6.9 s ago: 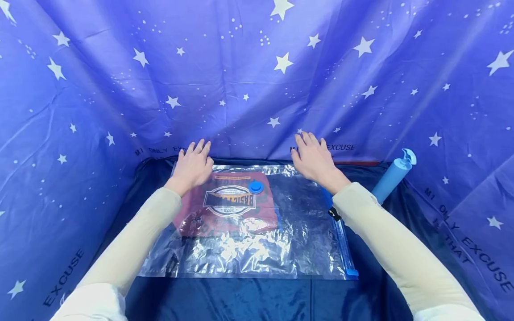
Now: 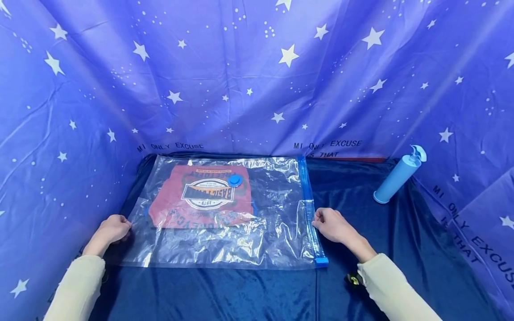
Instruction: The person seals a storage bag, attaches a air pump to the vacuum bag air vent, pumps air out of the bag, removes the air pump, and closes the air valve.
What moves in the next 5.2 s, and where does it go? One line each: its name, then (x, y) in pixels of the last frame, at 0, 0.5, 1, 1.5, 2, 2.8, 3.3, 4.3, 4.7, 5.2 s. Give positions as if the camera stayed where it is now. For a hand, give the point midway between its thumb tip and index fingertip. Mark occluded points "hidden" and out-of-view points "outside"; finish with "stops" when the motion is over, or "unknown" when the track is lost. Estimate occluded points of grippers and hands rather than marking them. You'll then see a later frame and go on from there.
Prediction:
small blue sealing clip: (321, 260) (321, 260) (321, 260) (321, 260) (321, 260) (280, 210) (277, 208) (274, 205) (277, 204) (278, 201)
right hand: (322, 225) (325, 233) (324, 238) (323, 233) (312, 213) (298, 201) (280, 213) (277, 210) (280, 208) (281, 205)

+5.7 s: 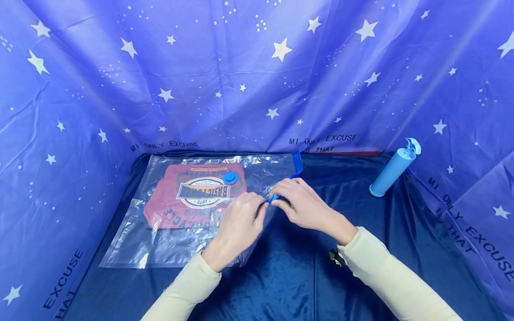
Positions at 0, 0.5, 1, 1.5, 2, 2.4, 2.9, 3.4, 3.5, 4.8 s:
small blue sealing clip: (274, 198) (280, 191) (281, 193) (279, 194) (282, 188) (284, 186) (283, 188) (286, 181) (286, 181) (287, 172)
right hand: (277, 202) (283, 193) (284, 196) (284, 196) (285, 190) (286, 189) (286, 190) (288, 184) (288, 184) (290, 175)

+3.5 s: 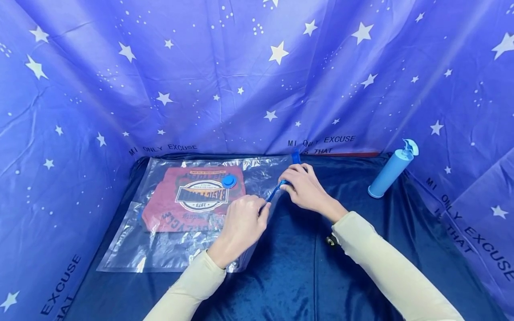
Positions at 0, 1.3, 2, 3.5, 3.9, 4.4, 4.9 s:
small blue sealing clip: (284, 183) (286, 174) (286, 174) (291, 168) (293, 162) (293, 158) (294, 156)
right hand: (287, 186) (289, 176) (290, 176) (294, 171) (296, 165) (298, 161) (297, 159)

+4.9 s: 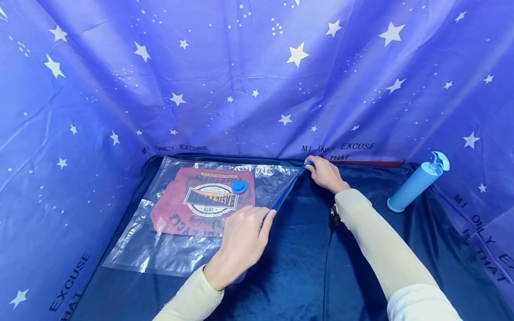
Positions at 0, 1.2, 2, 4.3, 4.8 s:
clear vacuum storage bag with red shirt: (220, 214) (227, 218) (228, 218) (235, 218) (244, 219)
small blue sealing clip: (308, 162) (351, 179) stops
left hand: (276, 221) (319, 224) (336, 267) unknown
right hand: (312, 165) (324, 185) (329, 207) (336, 219) (345, 219)

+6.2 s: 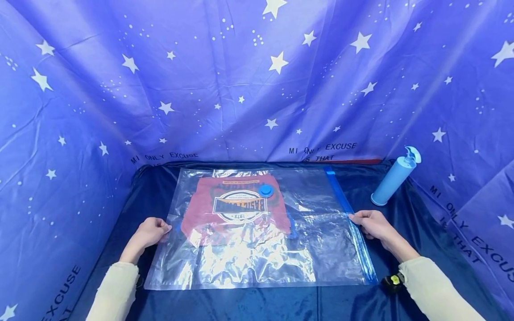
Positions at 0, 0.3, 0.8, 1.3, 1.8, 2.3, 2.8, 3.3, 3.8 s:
right hand: (357, 222) (362, 221) (348, 198) (285, 191) (275, 194) stops

